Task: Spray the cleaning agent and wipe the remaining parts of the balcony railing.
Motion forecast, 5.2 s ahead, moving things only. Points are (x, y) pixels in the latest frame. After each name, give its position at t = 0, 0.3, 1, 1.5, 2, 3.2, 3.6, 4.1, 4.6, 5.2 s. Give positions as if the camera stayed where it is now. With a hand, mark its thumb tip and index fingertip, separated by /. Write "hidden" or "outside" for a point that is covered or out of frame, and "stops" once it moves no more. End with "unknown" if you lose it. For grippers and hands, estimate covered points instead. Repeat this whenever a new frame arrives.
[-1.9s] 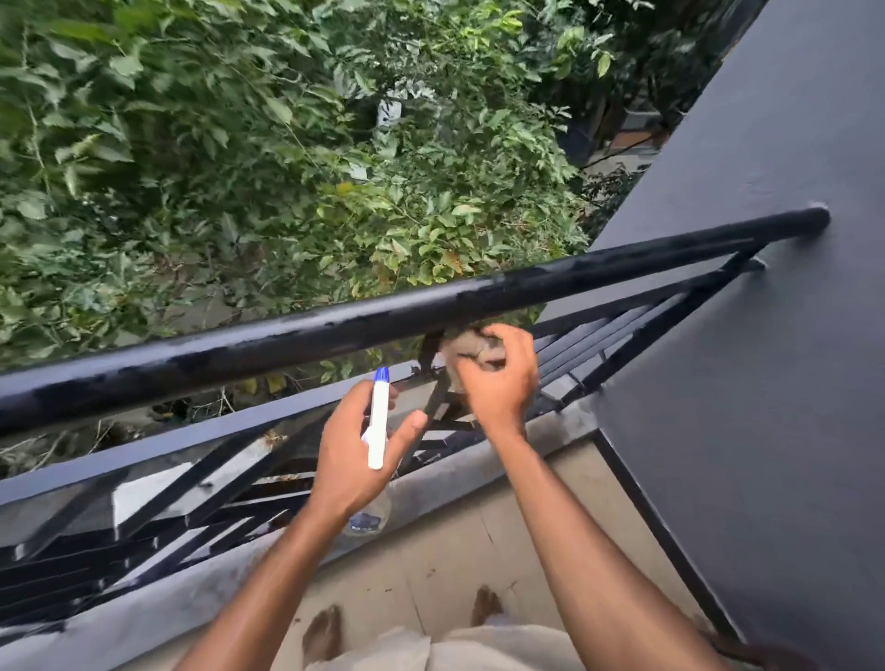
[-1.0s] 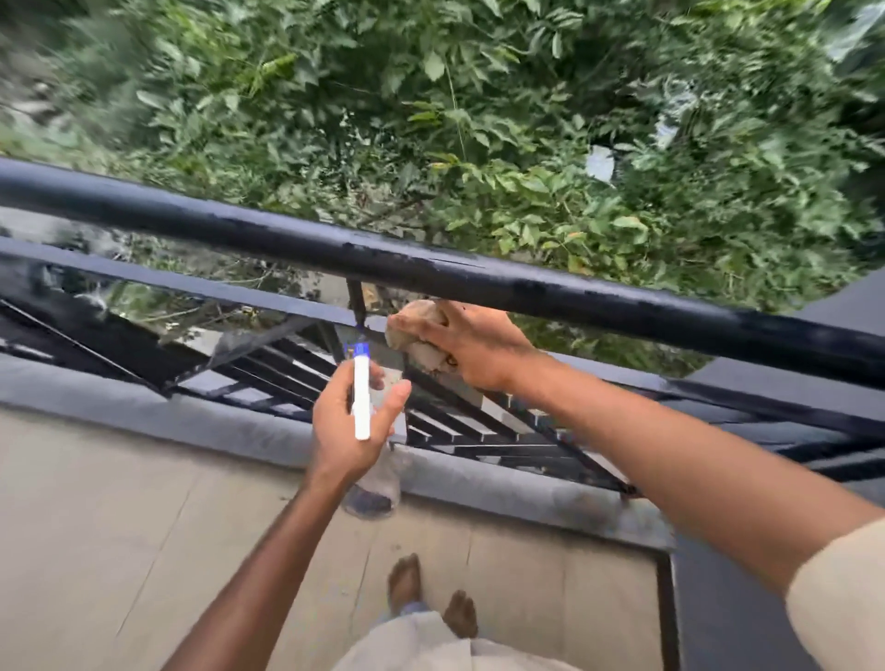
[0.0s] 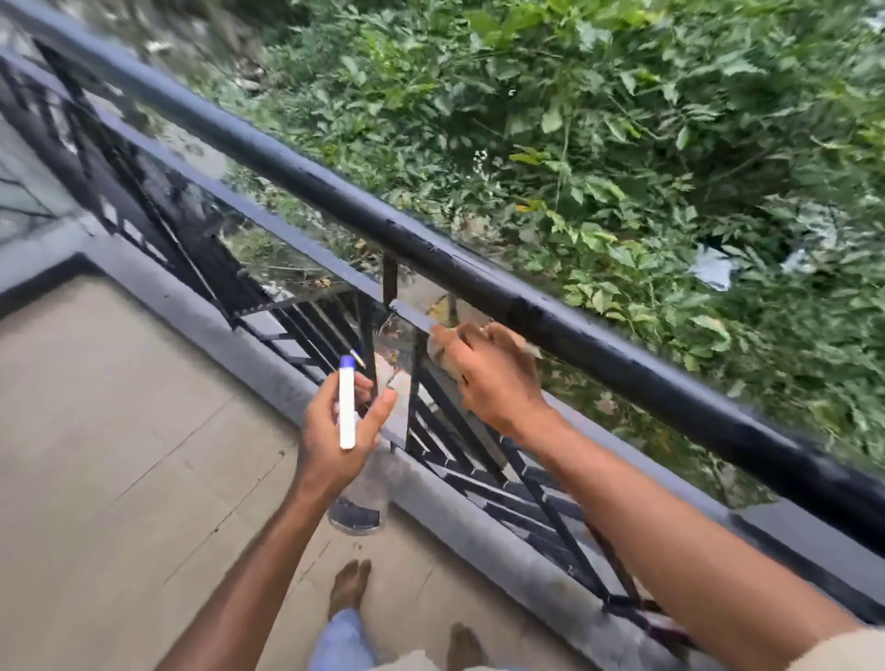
clear spray bottle with blue label: (357, 477) (380, 542) (333, 439) (336, 461) (349, 490) (351, 501) (352, 504) (340, 489) (339, 486) (337, 481)
crumpled beige cloth: (449, 349) (451, 370) (393, 383) (402, 400) (403, 420) (394, 451) (393, 454) (385, 421) (378, 425) (373, 402)
left hand: (391, 391)/(368, 392) (407, 440)/(386, 447) (362, 344)/(351, 375) (375, 367)/(367, 392) (383, 395)/(374, 416) (370, 440)/(367, 449) (374, 445)/(370, 456) (354, 447)/(352, 445) (349, 445)/(350, 444) (347, 437)/(351, 437)
right hand: (462, 358)/(439, 335) (462, 382)/(444, 369) (371, 390)/(396, 363) (381, 414)/(400, 384) (385, 437)/(399, 403) (381, 459)/(393, 438) (381, 461)/(395, 438) (379, 425)/(392, 407) (376, 433)/(382, 416) (375, 406)/(374, 398)

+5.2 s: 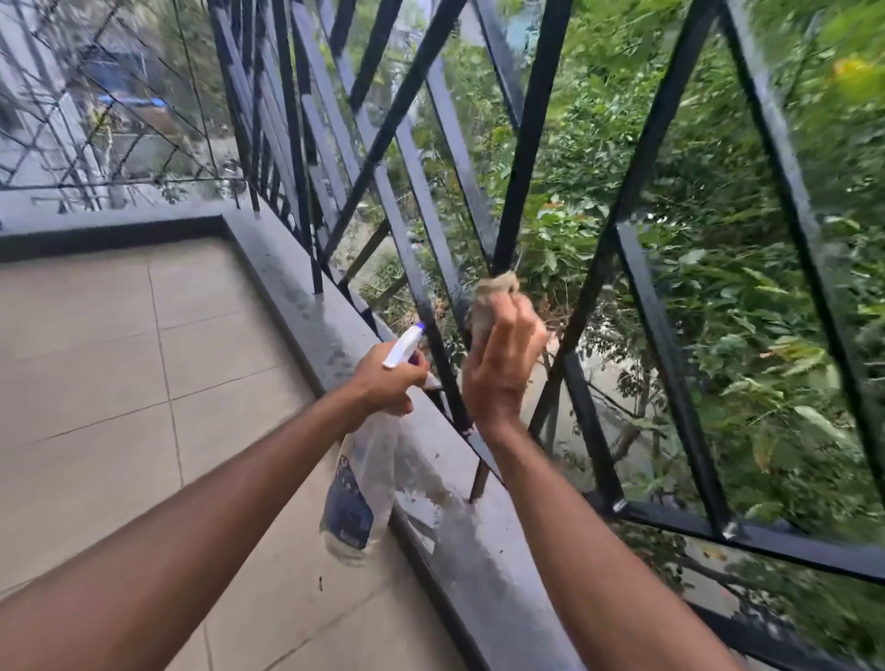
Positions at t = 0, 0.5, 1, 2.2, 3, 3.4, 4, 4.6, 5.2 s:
clear spray bottle with blue label: (365, 459) (375, 427) (376, 352) (402, 135) (409, 145) (386, 41) outside hidden outside
crumpled beige cloth: (491, 302) (507, 183) (528, 71) outside outside outside outside hidden hidden
left hand: (415, 379)/(423, 374) (414, 338)/(424, 334) (422, 242)/(428, 238) outside outside outside outside outside outside
right hand: (492, 314)/(497, 290) (501, 204)/(509, 171) (523, 125)/(529, 65) outside outside outside outside unknown

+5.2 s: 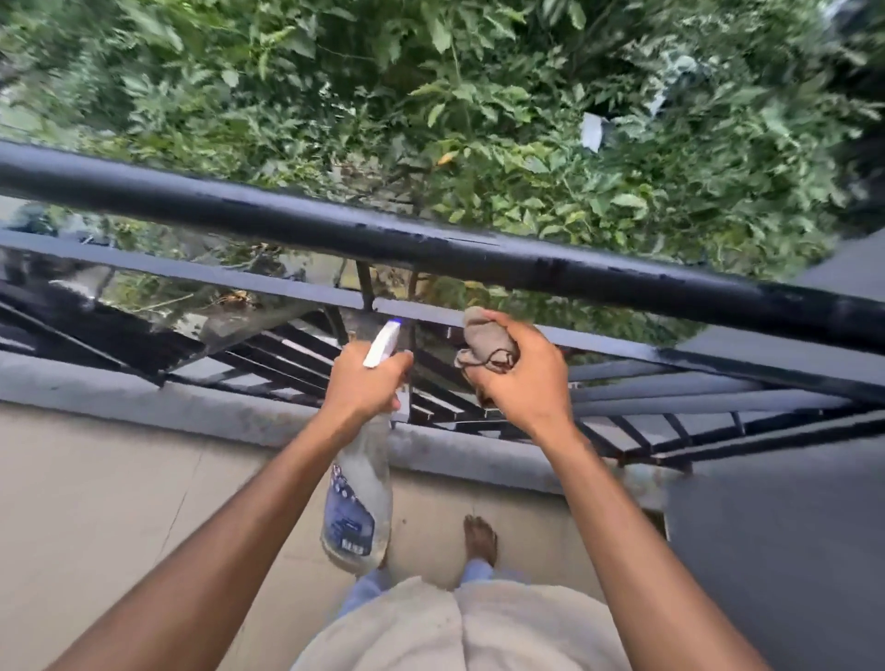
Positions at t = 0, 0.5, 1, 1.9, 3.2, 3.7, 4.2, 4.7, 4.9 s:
clear spray bottle with blue label: (364, 463) (354, 454) (369, 446) (460, 460) (648, 491) (705, 493) (749, 475) (808, 493) (755, 494)
crumpled beige cloth: (485, 343) (486, 351) (509, 375) (592, 398) (758, 449) (833, 464) outside outside outside
left hand: (404, 356)/(399, 372) (425, 355)/(411, 370) (456, 355)/(439, 367) (553, 377)/(533, 387) (735, 413)/(713, 423) (819, 430)/(793, 441) (880, 439)/(849, 439) outside (839, 459)/(844, 440)
right hand: (468, 365)/(477, 316) (457, 368)/(488, 319) (482, 389)/(515, 344) (567, 416)/(602, 362) (728, 461)/(767, 419) (802, 469)/(847, 431) (851, 468)/outside outside outside

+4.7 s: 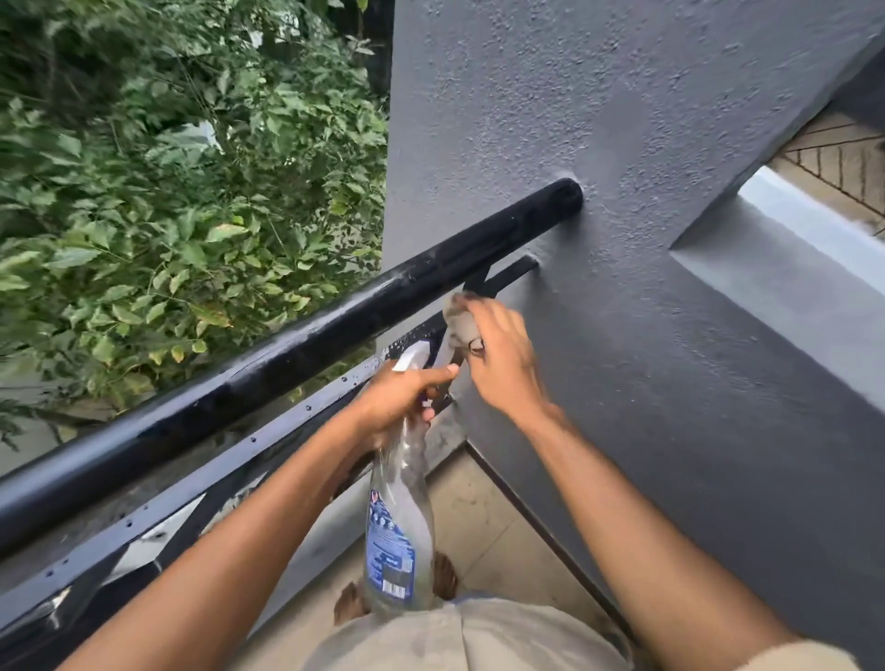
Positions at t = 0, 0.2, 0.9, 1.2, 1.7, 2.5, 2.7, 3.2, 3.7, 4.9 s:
clear spray bottle with blue label: (401, 495) (377, 527) (344, 576) (312, 610) (300, 666) outside outside outside outside outside
crumpled beige cloth: (462, 327) (443, 319) (418, 344) (394, 362) (343, 393) (311, 413) (167, 508) (60, 585) outside outside
left hand: (459, 372)/(437, 387) (419, 423)/(402, 416) (372, 424)/(380, 439) (347, 468)/(348, 465) (325, 525)/(317, 505) (216, 623)/(218, 625) outside outside outside outside
right hand: (468, 350)/(463, 301) (458, 348)/(442, 306) (440, 358)/(408, 331) (411, 376)/(382, 345) (378, 400)/(338, 390) (347, 419)/(293, 403) (227, 507)/(174, 513) (117, 592)/(46, 584) outside outside

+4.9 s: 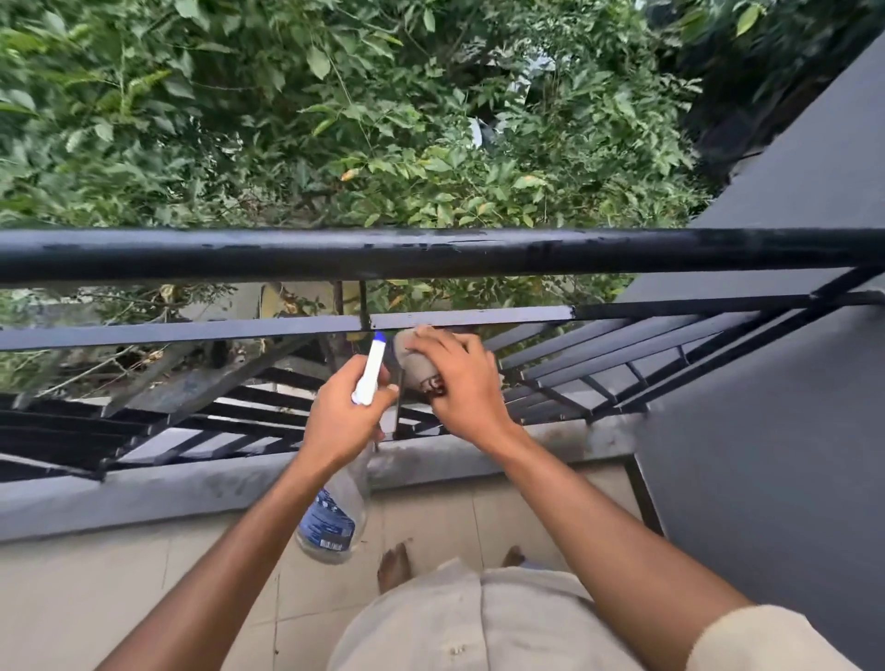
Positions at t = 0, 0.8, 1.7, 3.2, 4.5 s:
clear spray bottle with blue label: (342, 487) (391, 480) (372, 471) (310, 469) (378, 437)
crumpled beige cloth: (416, 362) (481, 365) (444, 360) (489, 364) (515, 351)
left hand: (394, 388)/(385, 387) (436, 384)/(431, 400) (413, 375)/(403, 377) (379, 372)/(380, 377) (437, 354)/(443, 356)
right hand: (433, 386)/(412, 342) (469, 384)/(477, 345) (429, 365)/(450, 338) (470, 364)/(493, 347) (515, 368)/(526, 339)

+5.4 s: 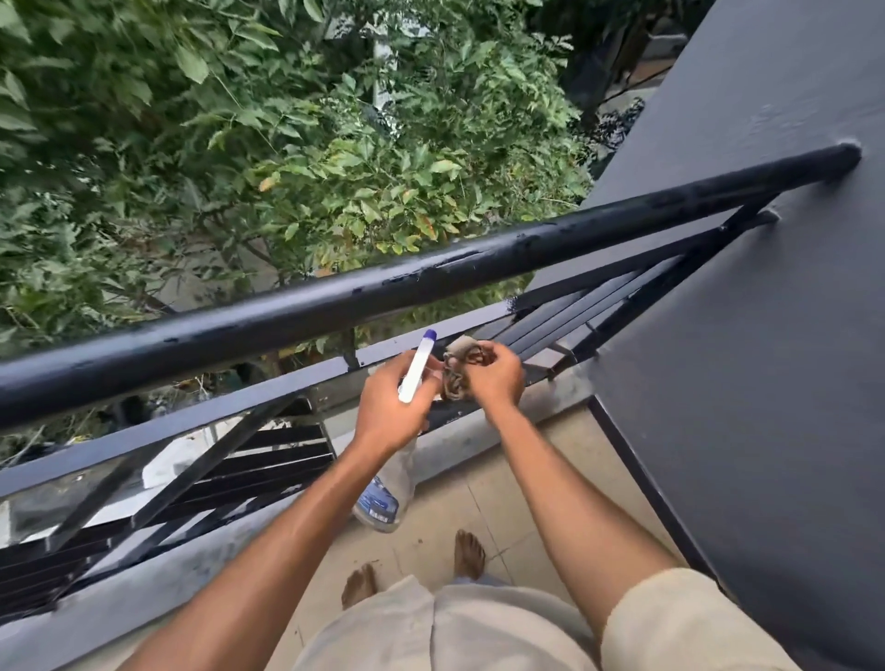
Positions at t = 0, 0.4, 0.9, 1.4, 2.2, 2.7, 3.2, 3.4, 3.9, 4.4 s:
clear spray bottle with blue label: (390, 470) (388, 466) (388, 474) (399, 473) (462, 437) (488, 439) (486, 451) (484, 467) (491, 461) (510, 469)
crumpled beige cloth: (462, 362) (467, 352) (466, 351) (499, 385) (472, 363) (474, 359) (518, 328) (512, 331) (533, 316) (551, 309)
left hand: (435, 370)/(440, 370) (441, 367)/(443, 364) (439, 377)/(446, 373) (441, 385)/(450, 379) (478, 364)/(481, 359) (496, 362)/(498, 358) (505, 372)/(504, 368) (498, 382)/(500, 376) (498, 378)/(508, 365) (518, 384)/(521, 374)
right hand: (452, 364)/(470, 352) (464, 353)/(482, 345) (465, 356)/(476, 344) (501, 397)/(507, 369) (480, 382)/(471, 357) (485, 373)/(466, 361) (500, 361)/(483, 354) (492, 370)/(493, 369) (551, 331)/(535, 319) (565, 316)/(551, 304)

